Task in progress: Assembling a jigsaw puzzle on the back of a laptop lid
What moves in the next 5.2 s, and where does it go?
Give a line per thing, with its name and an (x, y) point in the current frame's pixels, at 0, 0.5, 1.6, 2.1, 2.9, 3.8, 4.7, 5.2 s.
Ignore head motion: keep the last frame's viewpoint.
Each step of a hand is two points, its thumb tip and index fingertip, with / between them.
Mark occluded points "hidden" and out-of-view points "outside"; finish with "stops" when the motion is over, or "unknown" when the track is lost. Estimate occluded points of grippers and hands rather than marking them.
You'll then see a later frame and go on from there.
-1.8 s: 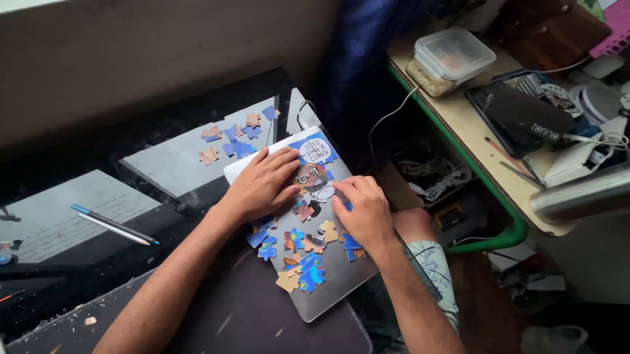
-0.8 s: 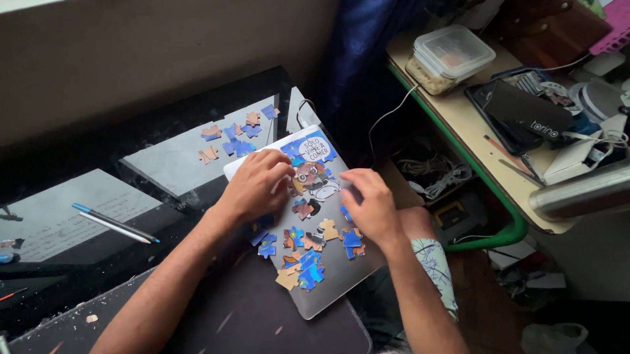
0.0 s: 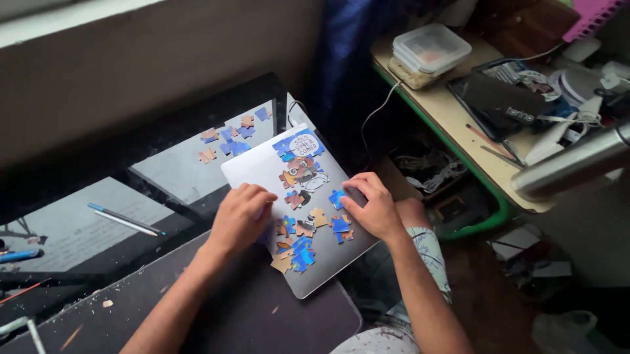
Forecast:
left hand: (271, 205)/(274, 202) (289, 208)/(281, 205) (289, 209)/(286, 200) (292, 202)/(290, 197) (293, 202)/(293, 197) (285, 200)/(281, 186) (311, 167)/(309, 168) (311, 165)/(312, 169)
right hand: (342, 198)/(344, 185) (340, 196)/(340, 187) (323, 176)/(318, 173) (323, 176)/(319, 173) (315, 186)/(312, 184) (325, 184)/(322, 177) stops

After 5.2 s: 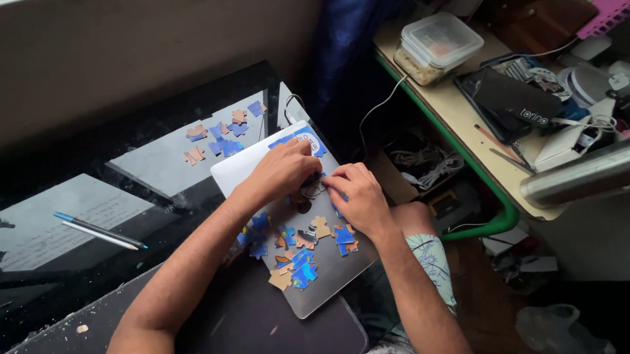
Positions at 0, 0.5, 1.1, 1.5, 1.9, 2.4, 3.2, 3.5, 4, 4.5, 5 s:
bright blue jigsaw piece: (338, 207) (338, 207) (338, 207) (338, 207) (338, 207) (338, 207) (338, 207) (338, 207) (341, 205) (349, 199) (356, 190)
left hand: (315, 167)/(315, 172) (314, 169)/(313, 172) (290, 175)/(288, 170) (314, 203)/(302, 178) (312, 200)/(302, 175) (313, 199)/(301, 178) (208, 130)/(210, 121) (215, 144)/(213, 121) (252, 153)/(259, 140) (265, 161)/(271, 149) (274, 167)/(281, 158)
right hand: (330, 189)/(326, 182) (330, 187)/(324, 182) (327, 188)/(324, 178) (328, 191)/(324, 172) (328, 190)/(324, 170) (328, 191)/(322, 169) (338, 180)/(334, 166) (342, 178)/(339, 167) (341, 217)/(340, 193) (351, 203)/(351, 195) (349, 204)/(350, 184)

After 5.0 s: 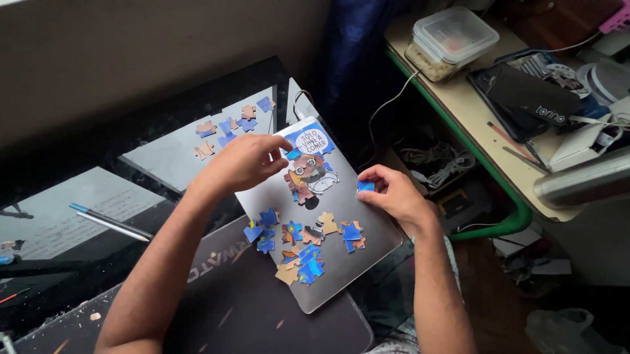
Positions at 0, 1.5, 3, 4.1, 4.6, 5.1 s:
bright blue jigsaw piece: (365, 186) (341, 169) stops
dark blue jigsaw piece: (268, 217) (268, 217) (268, 217) (256, 176) (244, 165) (247, 147)
left hand: (283, 162)/(290, 153) (298, 177)/(304, 170) (277, 189)/(277, 188) (254, 181)/(256, 171) (242, 171)/(241, 154) (249, 152)/(254, 140)
right hand: (358, 200)/(359, 180) (343, 163)/(343, 155) (348, 157)/(347, 149) (353, 152)/(351, 145) stops

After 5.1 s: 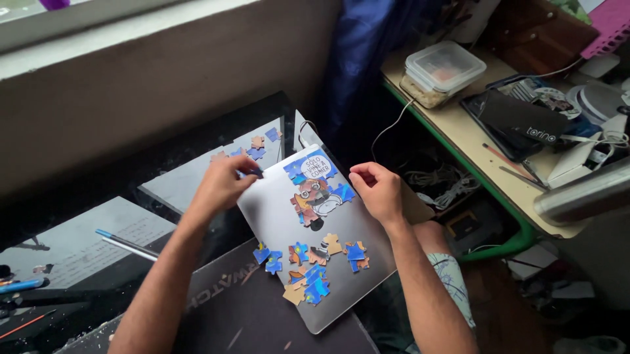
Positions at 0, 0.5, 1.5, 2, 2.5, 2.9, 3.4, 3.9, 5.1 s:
dark blue jigsaw piece: (255, 174) (317, 198) (318, 195) (318, 191) (318, 196) (316, 193) (316, 193) (316, 190) (332, 190)
left hand: (256, 179)/(262, 168) (317, 200)/(323, 194) (315, 198)/(318, 190) (312, 197)/(318, 189) (313, 197)/(320, 187) (313, 197)/(320, 183) (313, 199)/(318, 182) (310, 195)/(318, 177) (250, 199)/(252, 199)
right hand: (352, 175)/(350, 170) (317, 196)/(314, 187) (322, 193)/(319, 187) (319, 194)/(319, 180) (323, 191)/(318, 182) (314, 197)/(314, 178) (315, 196)/(315, 178) (319, 194)/(318, 176) (335, 184)/(327, 182)

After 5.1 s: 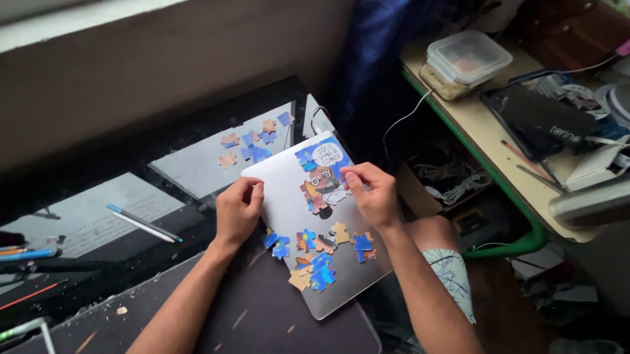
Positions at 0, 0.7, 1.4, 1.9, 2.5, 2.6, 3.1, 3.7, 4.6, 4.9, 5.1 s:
dark blue jigsaw piece: (345, 179) (359, 162) (358, 163) (359, 165) (357, 164) (358, 163) (360, 163) (360, 163) (359, 162) (350, 165) (332, 179)
left hand: (261, 183)/(263, 183) (307, 222)/(304, 218) (302, 216)/(302, 217) (301, 216)/(303, 213) (296, 180)/(298, 176) (298, 170)/(301, 164) (305, 170)/(310, 164) (304, 168)/(309, 162) (304, 168)/(308, 163) (307, 168)/(313, 162) (329, 185)/(331, 181)
right hand: (348, 173)/(340, 171) (366, 166)/(364, 151) (364, 167)/(364, 152) (365, 170)/(364, 155) (363, 169)/(361, 155) (364, 168)/(362, 153) (365, 167)/(363, 153) (364, 167)/(362, 153) (365, 166)/(366, 150) (357, 169)/(359, 159) (338, 179)/(337, 168)

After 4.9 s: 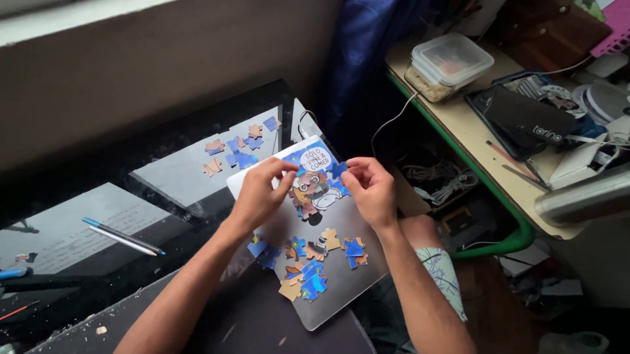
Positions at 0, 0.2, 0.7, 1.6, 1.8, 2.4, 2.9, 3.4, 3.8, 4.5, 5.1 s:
dark blue jigsaw piece: (339, 170) (321, 184) (310, 190) (278, 188) (276, 176) (286, 179) (279, 176) (279, 175) (283, 178) (260, 209) (260, 209)
left hand: (295, 174)/(300, 168) (318, 191)/(320, 187) (309, 193)/(309, 205) (272, 191)/(272, 196) (270, 178)/(272, 184) (277, 180)/(281, 183) (271, 177)/(274, 182) (272, 169)/(278, 165) (274, 171)/(283, 165) (248, 216)/(246, 206) (293, 256)/(283, 239)
right hand: (345, 174)/(348, 163) (327, 185)/(325, 173) (335, 179)/(331, 175) (342, 176)/(338, 172) (344, 175)/(339, 171) (347, 174)/(341, 169) (349, 173)/(342, 169) (347, 174)/(341, 168) (347, 174)/(341, 169) (340, 179)/(333, 176) (342, 177)/(335, 173)

